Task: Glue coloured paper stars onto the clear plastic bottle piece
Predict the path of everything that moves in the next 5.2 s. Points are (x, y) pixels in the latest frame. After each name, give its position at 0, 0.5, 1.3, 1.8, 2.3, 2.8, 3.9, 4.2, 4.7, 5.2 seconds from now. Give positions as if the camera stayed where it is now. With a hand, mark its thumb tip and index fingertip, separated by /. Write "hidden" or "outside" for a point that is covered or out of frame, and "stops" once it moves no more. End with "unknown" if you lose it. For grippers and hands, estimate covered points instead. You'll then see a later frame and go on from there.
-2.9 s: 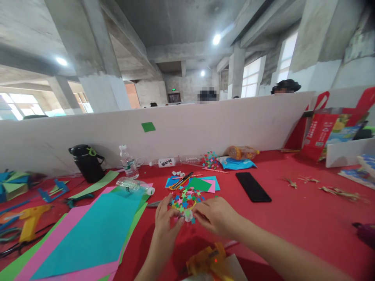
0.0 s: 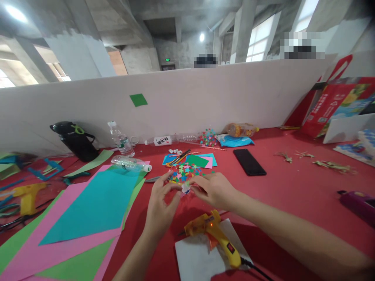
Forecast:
clear plastic bottle piece with coloured stars: (185, 177) (183, 178) (182, 181) (182, 181) (182, 182) (178, 183) stops
left hand: (180, 191)/(182, 190) (162, 186)/(160, 177) (182, 192)/(170, 175) (188, 194)/(177, 180) unknown
right hand: (193, 187)/(191, 184) (198, 176)/(191, 176) (192, 170)/(187, 168) (197, 182)/(189, 178) (190, 193)/(184, 184) (191, 190)/(184, 185) (193, 185)/(187, 179) (190, 189)/(186, 183) (192, 185)/(189, 187) (191, 186)/(187, 182)

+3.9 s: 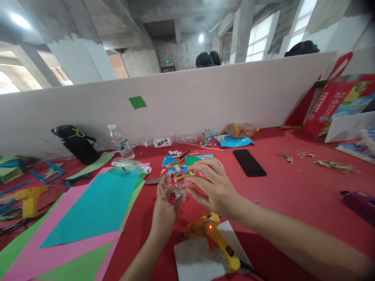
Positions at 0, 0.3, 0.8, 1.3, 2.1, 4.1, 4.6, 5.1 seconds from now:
left hand: (185, 194)/(168, 176) (185, 194)/(169, 176) (187, 195)/(169, 178) (187, 195)/(171, 179) (185, 192)/(171, 179) (170, 185)/(170, 179) (184, 200)/(175, 182) unknown
right hand: (191, 187)/(185, 182) (188, 191)/(183, 185) (190, 187)/(187, 190) (189, 189)/(184, 184) (189, 190)/(184, 183) (195, 170)/(193, 163) (193, 180)/(191, 167) (193, 179)/(190, 168)

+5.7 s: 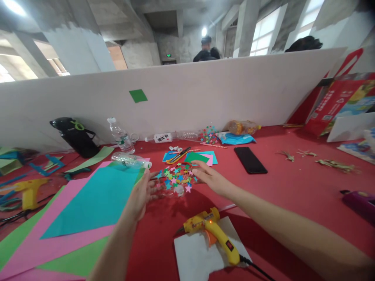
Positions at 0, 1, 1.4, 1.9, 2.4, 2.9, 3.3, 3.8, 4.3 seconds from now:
yellow hot glue gun with red light: (210, 225) (210, 225) (210, 225) (210, 225) (210, 225) (209, 223) (208, 216) (207, 172) (217, 174)
light green paper star: hidden (212, 179) (209, 177) (205, 173) (194, 203) (168, 176) (153, 174) (166, 178) (171, 180)
right hand: (193, 170)/(190, 163) (211, 177)/(209, 170) (210, 188)/(209, 180) (208, 172)/(207, 177) (200, 202)/(200, 205) (207, 233)/(222, 233) (215, 221)/(225, 223) (217, 196)/(211, 182) (210, 192)/(208, 191)

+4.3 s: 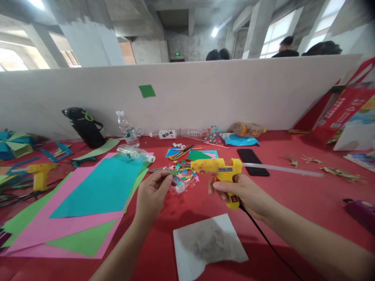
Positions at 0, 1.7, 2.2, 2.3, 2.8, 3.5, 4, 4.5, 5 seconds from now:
yellow hot glue gun with red light: (220, 169) hidden hidden (214, 189) (211, 193) (199, 227) stops
light green paper star: (175, 173) (180, 176) (180, 176) (180, 176) (166, 167) (179, 179) (182, 183) (180, 195) (183, 192)
left hand: (171, 176)/(173, 179) (178, 178)/(181, 185) (178, 179)/(182, 185) (178, 179)/(182, 184) (163, 171)/(166, 171) (179, 180)/(179, 186) (168, 172)/(170, 176) (171, 189)/(174, 188) (178, 192)/(181, 186)

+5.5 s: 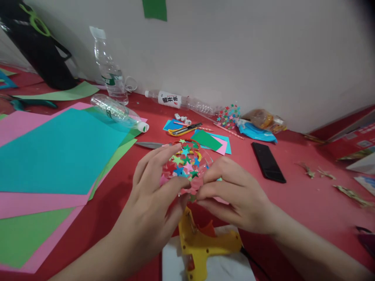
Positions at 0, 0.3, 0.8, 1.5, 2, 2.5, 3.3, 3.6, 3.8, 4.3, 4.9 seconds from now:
light green paper star: (193, 198) (191, 196) hidden hidden (188, 192) (189, 188) (189, 185) (189, 185) (190, 186) (189, 188) (187, 189)
right hand: (200, 198)/(197, 200) (200, 195)/(196, 200) (199, 192)/(196, 196) (197, 190)/(196, 192) (195, 193)/(193, 191) (200, 189)/(196, 187) (197, 190)/(194, 187) (198, 190)/(195, 186) (198, 190)/(196, 187) (196, 193)/(194, 189) (196, 187)/(200, 190)

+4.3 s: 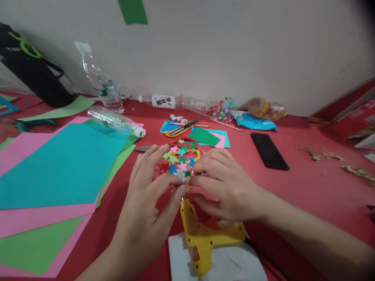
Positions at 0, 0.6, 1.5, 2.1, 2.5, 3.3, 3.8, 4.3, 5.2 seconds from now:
clear plastic bottle piece with coloured stars: (180, 162) (181, 162) (187, 170) stops
yellow hot glue gun with red light: (202, 237) (202, 237) (202, 237) (202, 237) (202, 237) (202, 237) (202, 237) (196, 233) (259, 213)
light green paper star: (187, 187) (185, 188) (179, 189) (179, 189) (179, 189) (179, 189) (179, 189) (179, 189) hidden
light green paper star: hidden hidden (220, 172) (223, 164) (225, 156) (212, 194) (216, 188) (215, 188) hidden
small blue paper star: hidden hidden hidden hidden hidden (208, 195) hidden hidden (178, 175)
left hand: (178, 185)/(184, 186) (179, 183)/(183, 185) (149, 163)/(149, 159) (143, 158)/(143, 154) (146, 166)/(146, 162) (209, 198)/(210, 212) (200, 197)/(198, 219) (146, 154)/(147, 165) (176, 179)/(182, 181)
right hand: (194, 190)/(192, 187) (194, 185)/(199, 187) (228, 166)/(226, 167) (212, 178)/(212, 169) (230, 152)/(221, 157) (216, 189)/(212, 192) (221, 184)/(220, 189) (222, 244)/(210, 235) (246, 230)/(257, 227)

